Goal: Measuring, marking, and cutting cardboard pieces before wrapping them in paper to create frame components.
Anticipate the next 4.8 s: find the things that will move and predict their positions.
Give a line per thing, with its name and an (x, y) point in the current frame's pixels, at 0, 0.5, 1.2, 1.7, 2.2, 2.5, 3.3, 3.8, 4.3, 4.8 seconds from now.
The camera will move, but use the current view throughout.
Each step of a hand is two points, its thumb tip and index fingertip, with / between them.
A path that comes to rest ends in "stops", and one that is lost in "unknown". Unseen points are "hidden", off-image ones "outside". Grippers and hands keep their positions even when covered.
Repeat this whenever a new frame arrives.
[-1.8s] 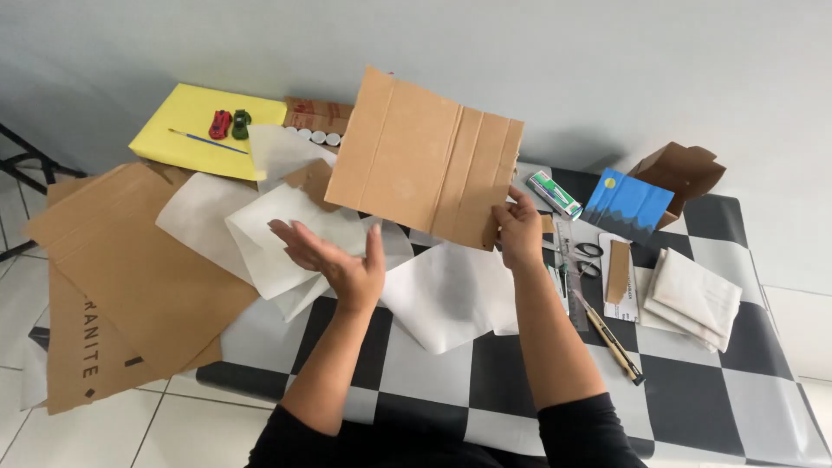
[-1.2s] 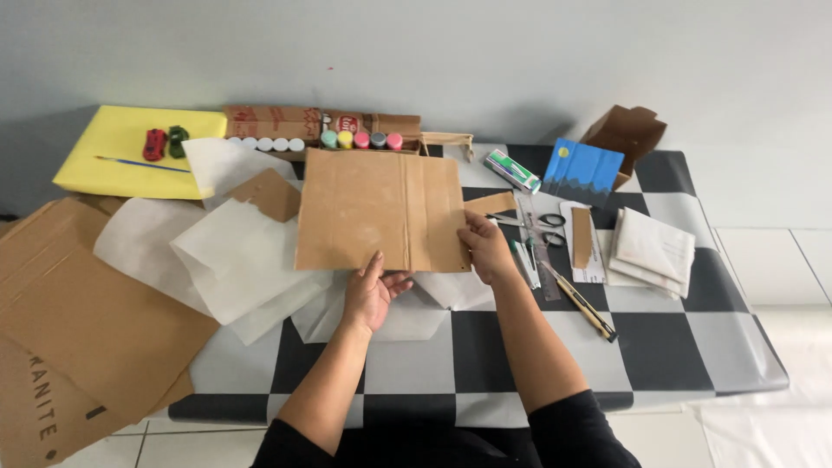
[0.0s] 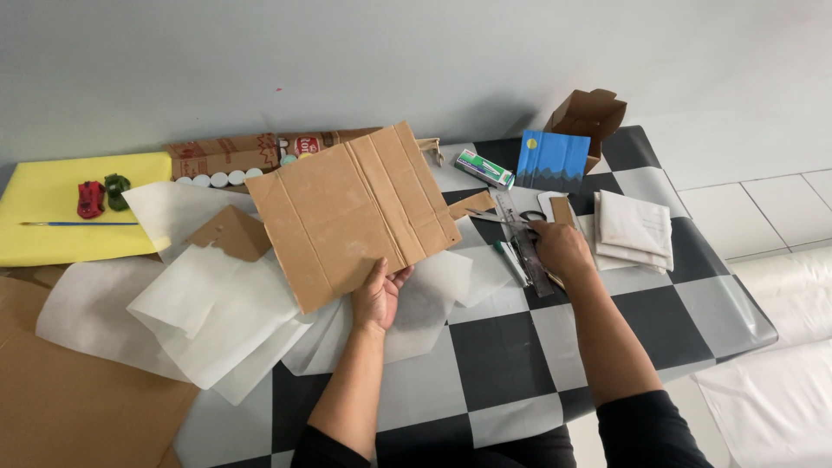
creased brown cardboard piece: (354, 214) (364, 224) (352, 205) (344, 198) (288, 203) (278, 208) (323, 208) (330, 208) (332, 203) (346, 201)
black-handled scissors: (514, 222) (521, 224) (539, 193) (569, 184) (406, 282) (407, 283) (407, 276) (408, 280) (406, 276) (413, 274)
left hand: (383, 256)/(376, 242) (386, 257)/(389, 251) (389, 255)/(378, 245) (381, 255)/(375, 245) (333, 251)/(333, 250) (332, 249)/(330, 246) (368, 258)/(362, 252) (375, 256)/(361, 248) (376, 260)/(364, 251) (386, 261)/(375, 255)
right hand: (547, 239)/(528, 226) (541, 248)/(534, 230) (556, 213)/(556, 204) (553, 193)/(567, 193) (412, 316)/(399, 284) (402, 312)/(396, 290) (411, 302)/(398, 284) (404, 303)/(398, 288) (400, 307)/(402, 292) (403, 302)/(407, 287)

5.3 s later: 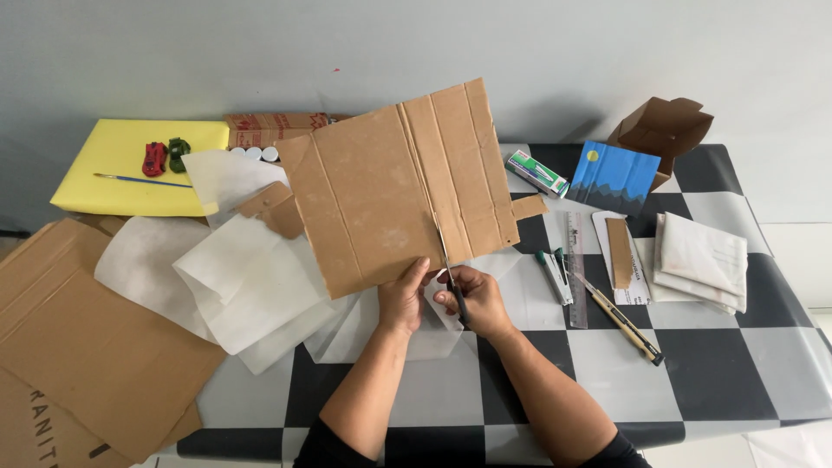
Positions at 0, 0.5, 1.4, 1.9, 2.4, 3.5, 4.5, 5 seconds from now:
creased brown cardboard piece: (399, 187) (408, 192) (411, 190) (382, 193) (388, 174) (397, 148) (409, 187) (405, 183)
black-handled scissors: (450, 270) (459, 272) (458, 269) (464, 288) (547, 173) (494, 247) (461, 262) (460, 261)
left hand: (436, 262)/(423, 259) (452, 272)/(436, 254) (437, 271)/(419, 252) (407, 256)/(390, 241) (372, 239)/(362, 208) (379, 227)/(342, 198) (395, 242)/(362, 209) (393, 243)/(359, 209)
right hand: (433, 298)/(440, 282) (440, 290)/(449, 283) (437, 292)/(455, 289) (469, 322)/(453, 309) (515, 194)/(530, 164) (478, 264)/(478, 260) (452, 287)/(452, 278) (450, 285)/(452, 276)

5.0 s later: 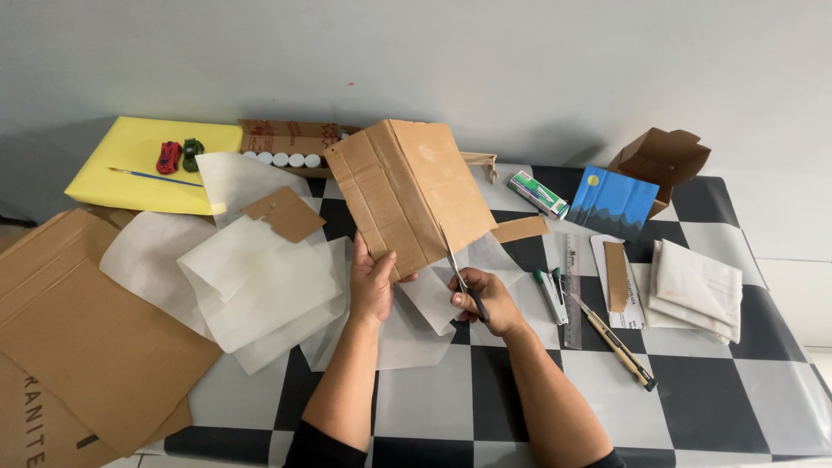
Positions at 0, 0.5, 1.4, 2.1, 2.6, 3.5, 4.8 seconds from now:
creased brown cardboard piece: (410, 195) (416, 195) (445, 203) (442, 205) (452, 208) (414, 235) (418, 234)
black-handled scissors: (459, 274) (460, 275) (472, 272) (478, 275) (481, 281) (486, 300) (468, 290)
left hand: (394, 252)/(363, 217) (398, 256)/(369, 219) (416, 262)/(391, 220) (423, 264)/(399, 223) (410, 253)/(390, 224) (389, 253)/(369, 226) (408, 260)/(390, 230)
right hand: (448, 297)/(450, 288) (445, 300)/(452, 290) (453, 288)/(460, 285) (449, 285)/(462, 286) (456, 288)/(467, 289) (498, 330)/(482, 325) (452, 321)/(478, 306)

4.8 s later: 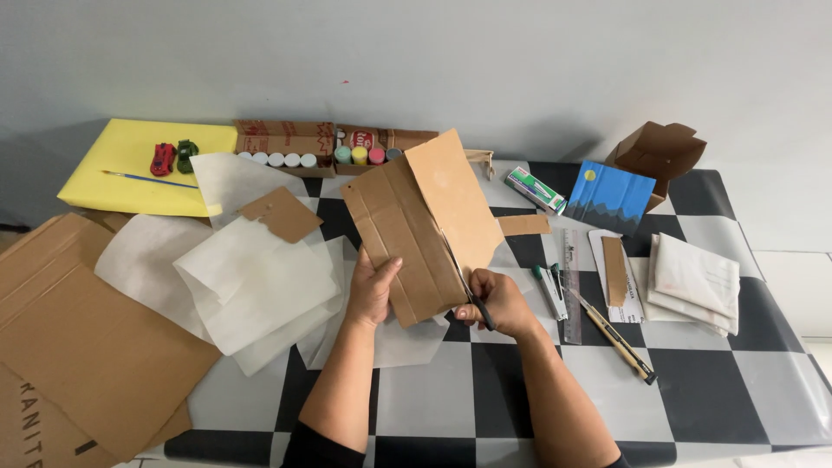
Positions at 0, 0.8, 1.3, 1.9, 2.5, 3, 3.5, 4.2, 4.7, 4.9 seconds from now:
creased brown cardboard piece: (416, 231) (414, 231) (411, 232) (411, 235) (415, 237) (415, 239) (414, 243) (393, 247) stops
wide plain cardboard offcut: hidden hidden hidden hidden hidden hidden hidden (494, 205) (494, 205) (486, 188)
black-handled scissors: (467, 286) (473, 279) (473, 278) (477, 278) (471, 280) (471, 272) (477, 276) (571, 249) (536, 247) (526, 248)
left hand: (406, 258)/(387, 228) (407, 259)/(391, 231) (410, 262)/(393, 232) (409, 261)/(392, 233) (410, 261)/(393, 235) (418, 263)/(406, 236) (420, 261)/(401, 233) (375, 253)/(357, 233) (477, 216)/(464, 206) (467, 212)/(453, 198)
right hand: (451, 317)/(477, 302) (458, 309)/(493, 297) (458, 311)/(493, 296) (460, 305)/(496, 298) (456, 310)/(483, 303) (455, 304)/(487, 293) (460, 299)/(488, 290) (549, 241)/(565, 238) (506, 248)/(537, 234) (494, 253)/(530, 235)

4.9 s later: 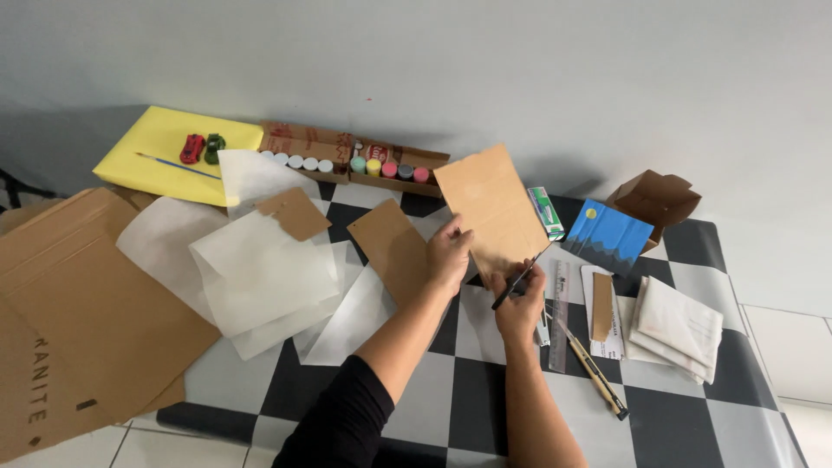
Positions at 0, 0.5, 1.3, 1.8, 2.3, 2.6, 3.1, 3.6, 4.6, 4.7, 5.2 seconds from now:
creased brown cardboard piece: (393, 252) (393, 252) (439, 241) (453, 239) (453, 217) (428, 218) (386, 202) (377, 197) (385, 202) (372, 203) (395, 226)
wide plain cardboard offcut: (491, 213) (137, 253) (108, 307) stops
black-handled scissors: (521, 274) (458, 249) (495, 264) (545, 239) (544, 231) (521, 225) (413, 277) (413, 277) (417, 269) (423, 269) (480, 268)
left hand: (470, 234)/(459, 218) (151, 306)/(124, 310) (353, 278)/(344, 261) (405, 250)/(406, 232) (380, 227)/(391, 212) (422, 245)/(425, 237) (387, 228)/(391, 227) (379, 221)/(377, 222) (390, 227)/(389, 230) (377, 223)/(378, 228) (400, 242)/(393, 245)
right hand: (491, 275)/(526, 262) (439, 264)/(461, 245) (455, 264)/(475, 259) (511, 234)/(527, 233) (509, 224)/(529, 228) (489, 226)/(506, 227) (399, 299)/(405, 284) (397, 293)/(408, 288) (400, 286)/(408, 274) (405, 290)/(414, 270) (500, 271)/(497, 269)

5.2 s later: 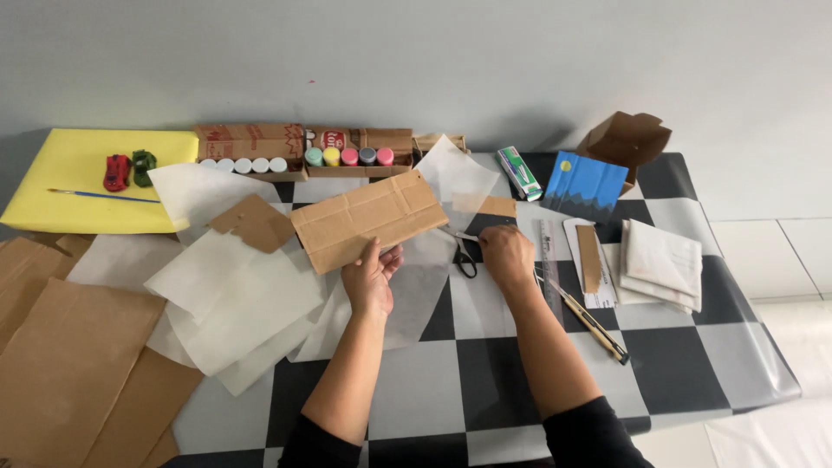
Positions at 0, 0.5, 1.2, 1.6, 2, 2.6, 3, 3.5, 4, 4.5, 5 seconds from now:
creased brown cardboard piece: (369, 221) (437, 296) (435, 305) stops
clear plastic ruler: (550, 273) (551, 276) (446, 312) (452, 315) (425, 305) (420, 306) (420, 307) (428, 309) stops
left hand: (378, 237)/(371, 239) (436, 317)/(427, 311) (421, 344)/(419, 318) (391, 333)/(381, 308) (348, 312)/(344, 296) (361, 300)/(359, 298) (363, 302)/(358, 299) (364, 304)/(356, 301) (363, 303)/(356, 303) (370, 302)/(356, 302) (370, 298)/(355, 299)
right hand: (485, 242)/(482, 241) (542, 263)/(565, 244) (480, 295)/(472, 287) (492, 334)/(490, 323) (468, 313)/(461, 307) (457, 314)/(445, 308) (457, 316)/(445, 311) (494, 304)/(490, 291) (489, 314)/(486, 302) (491, 315)/(488, 303) (496, 310)/(490, 300)

